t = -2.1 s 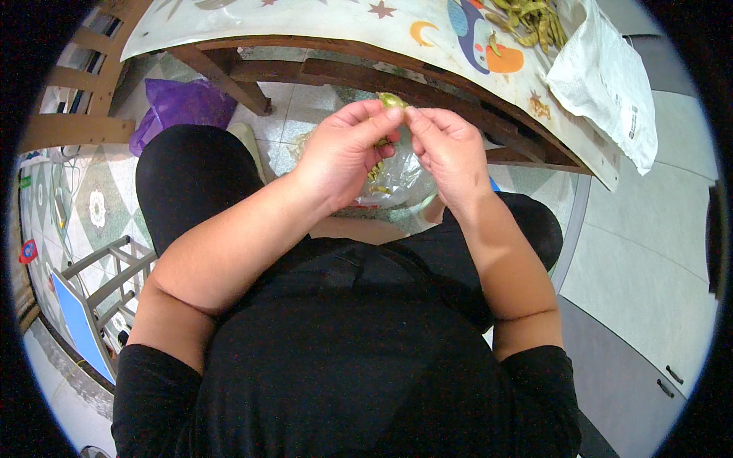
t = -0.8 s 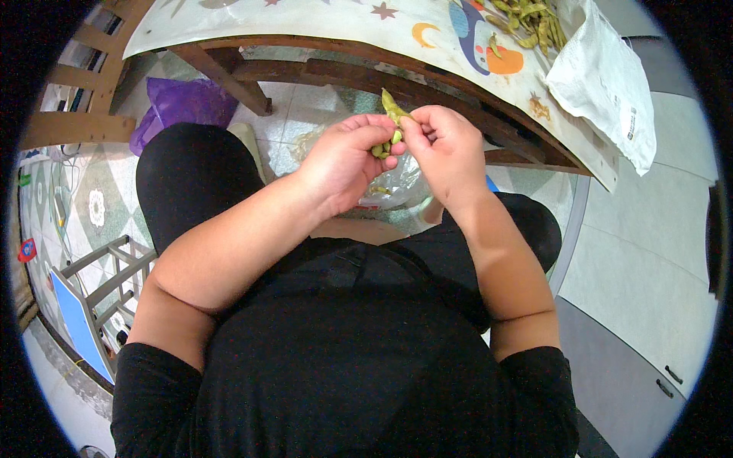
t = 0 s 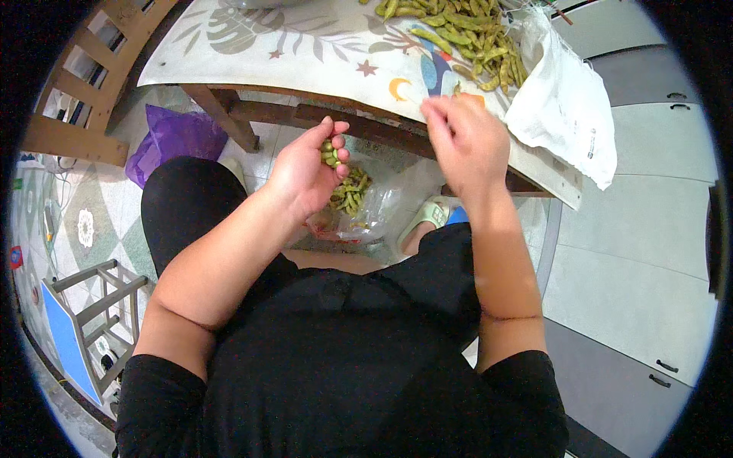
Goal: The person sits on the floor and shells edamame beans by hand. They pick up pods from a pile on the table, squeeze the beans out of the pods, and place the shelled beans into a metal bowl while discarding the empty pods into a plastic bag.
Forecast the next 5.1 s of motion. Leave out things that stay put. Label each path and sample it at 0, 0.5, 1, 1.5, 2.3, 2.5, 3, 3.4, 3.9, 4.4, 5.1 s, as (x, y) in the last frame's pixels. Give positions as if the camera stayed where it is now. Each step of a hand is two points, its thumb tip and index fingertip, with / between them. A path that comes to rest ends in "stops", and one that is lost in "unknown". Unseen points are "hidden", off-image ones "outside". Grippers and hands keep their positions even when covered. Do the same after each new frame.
handful of shelled edamame beans: (330, 153) (335, 154) outside outside hidden hidden hidden hidden hidden hidden hidden
green edamame pod: (433, 39) (439, 25) (441, 125) (428, 139) (424, 157) (415, 170) (388, 177) (384, 177) (376, 167) (379, 154) (374, 161)
left hand: (329, 122)/(345, 128) (332, 126)/(352, 128) outside outside (401, 116)/(407, 99) (406, 160)/(411, 150) (383, 167)/(385, 160) (380, 160)/(381, 160) (366, 149)/(385, 151) (366, 152)/(377, 147) (361, 153)/(375, 154)
right hand: (431, 111)/(435, 109) (445, 36)/(455, 30) (431, 142)/(441, 127) (423, 156)/(430, 139) (427, 156)/(414, 153) (414, 167)/(404, 168) (389, 172)/(380, 178) (389, 165)/(380, 174) (380, 161)/(379, 165) (384, 152)/(383, 152) (380, 161)/(386, 159)

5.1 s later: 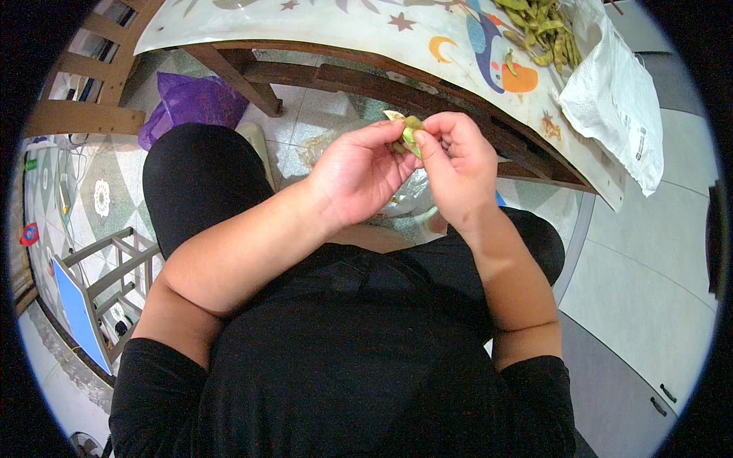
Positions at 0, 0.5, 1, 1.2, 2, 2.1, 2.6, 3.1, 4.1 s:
green edamame pod: (410, 133) (415, 127) (407, 128) (402, 130) (407, 113) (413, 118) (413, 116) (411, 115) hidden
few shelled edamame beans: (396, 147) (396, 149) (395, 151) (392, 151) (389, 153) (393, 154) (392, 152) (383, 145) (367, 133)
left hand: (395, 122)/(411, 124) (397, 121)/(402, 126) (398, 124)/(409, 125) (399, 124)/(411, 126) (405, 121)/(409, 130) (403, 120)/(410, 126) (397, 122)/(409, 119) (410, 135)/(412, 127) (371, 93)/(383, 103)
right hand: (417, 133)/(424, 131) (425, 129)/(430, 122) (415, 136)/(419, 126) (412, 137)/(419, 126) (417, 131)/(416, 152) (419, 129)/(415, 146) (416, 127)/(415, 135) (419, 135)/(428, 139) (465, 72)/(468, 68)

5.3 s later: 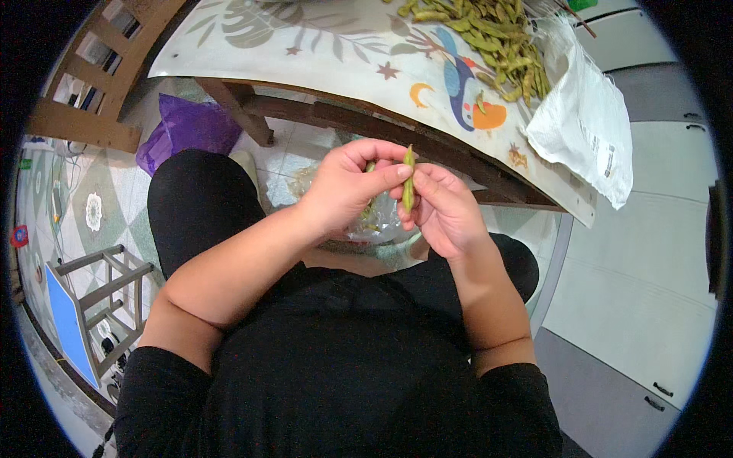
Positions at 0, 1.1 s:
green edamame pod: (408, 180) (400, 206)
left hand: (405, 168)/(412, 155) (403, 183)/(407, 179)
right hand: (422, 172)/(404, 174) (412, 188)/(394, 194)

